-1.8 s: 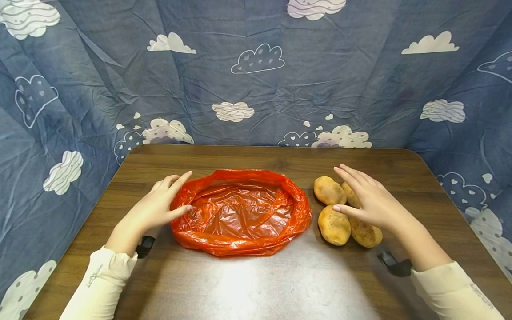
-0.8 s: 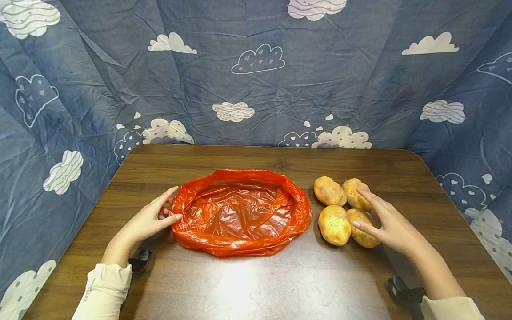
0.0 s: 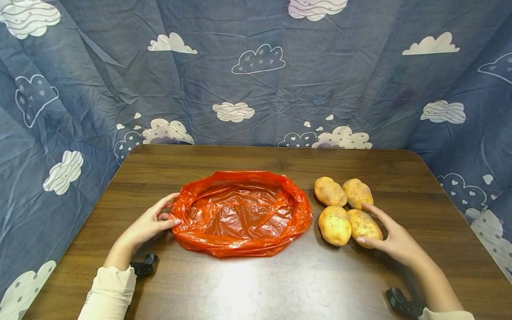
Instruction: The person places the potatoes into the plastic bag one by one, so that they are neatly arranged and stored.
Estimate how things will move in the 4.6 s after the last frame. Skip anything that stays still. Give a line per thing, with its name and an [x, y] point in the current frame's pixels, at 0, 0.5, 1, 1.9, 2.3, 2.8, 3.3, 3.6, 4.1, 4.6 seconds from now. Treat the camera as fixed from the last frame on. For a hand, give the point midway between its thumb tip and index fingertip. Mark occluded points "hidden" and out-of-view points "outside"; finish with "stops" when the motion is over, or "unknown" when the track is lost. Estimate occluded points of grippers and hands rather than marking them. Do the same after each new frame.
yellow potato: [364, 228] [364, 228] [368, 226] [356, 206] [332, 193] [301, 185] [265, 183] [248, 187] [229, 192] [217, 196]
right hand: [366, 219] [367, 222] [373, 221] [362, 203] [339, 191] [307, 184] [271, 181] [253, 185] [233, 190] [221, 193]

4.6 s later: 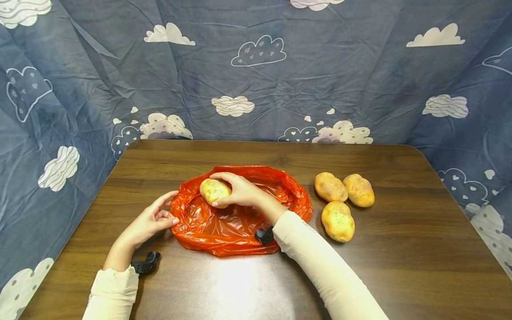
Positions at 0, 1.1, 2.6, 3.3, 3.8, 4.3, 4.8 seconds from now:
right hand: [220, 190] [217, 190] [258, 173] [291, 187] [315, 197] [337, 203] [348, 207]

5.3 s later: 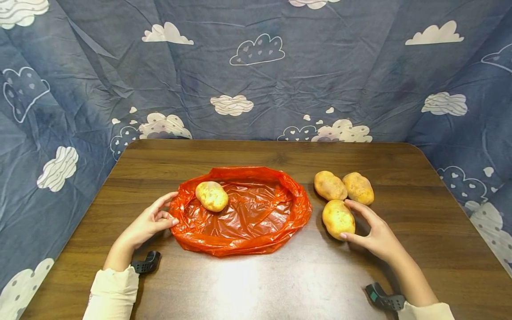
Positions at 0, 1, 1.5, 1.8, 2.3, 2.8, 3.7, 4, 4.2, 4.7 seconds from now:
yellow potato: [338, 220] [340, 218] [335, 215] [328, 211] [309, 203] [293, 195] [260, 191] [256, 190] [254, 190] [252, 192]
right hand: [350, 218] [347, 218] [343, 215] [336, 212] [317, 203] [300, 196] [266, 190] [261, 189] stops

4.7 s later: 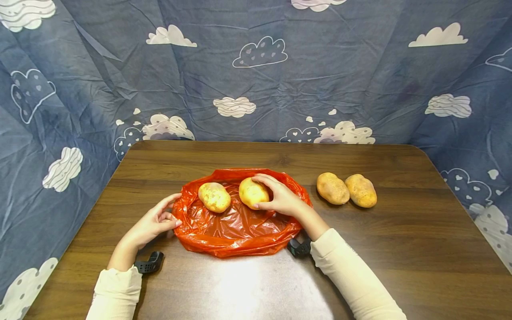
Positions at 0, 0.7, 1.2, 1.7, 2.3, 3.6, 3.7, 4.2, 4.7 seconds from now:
right hand: [261, 192] [263, 191] [273, 189] [290, 185] [322, 183] [372, 184] [373, 186] [371, 189] [371, 189]

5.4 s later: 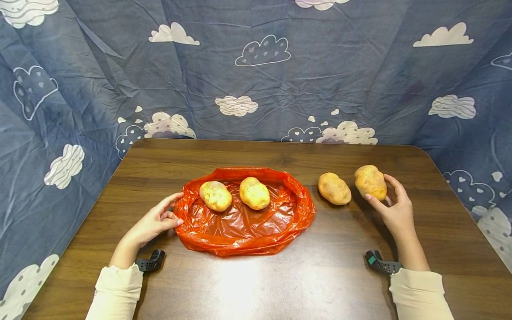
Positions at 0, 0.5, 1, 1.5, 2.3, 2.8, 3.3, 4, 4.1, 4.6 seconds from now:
yellow potato: [370, 183] [371, 179] [354, 177] [331, 181] [296, 191] [273, 197] [252, 204] [238, 217] [238, 220] [237, 224]
right hand: [381, 185] [382, 182] [365, 180] [343, 185] [309, 194] [286, 200] [265, 207] [249, 218] [249, 219] [248, 222]

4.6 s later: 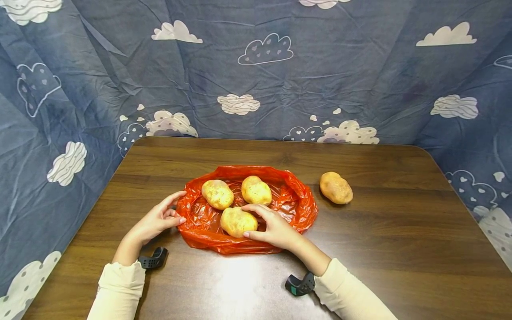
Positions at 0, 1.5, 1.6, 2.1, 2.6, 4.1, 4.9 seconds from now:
yellow potato: [336, 188] [336, 188] [336, 188] [336, 188] [336, 188] [335, 188] [322, 179]
right hand: [250, 221] [286, 190] [291, 187] [313, 176] [336, 170] [342, 182] [331, 175]

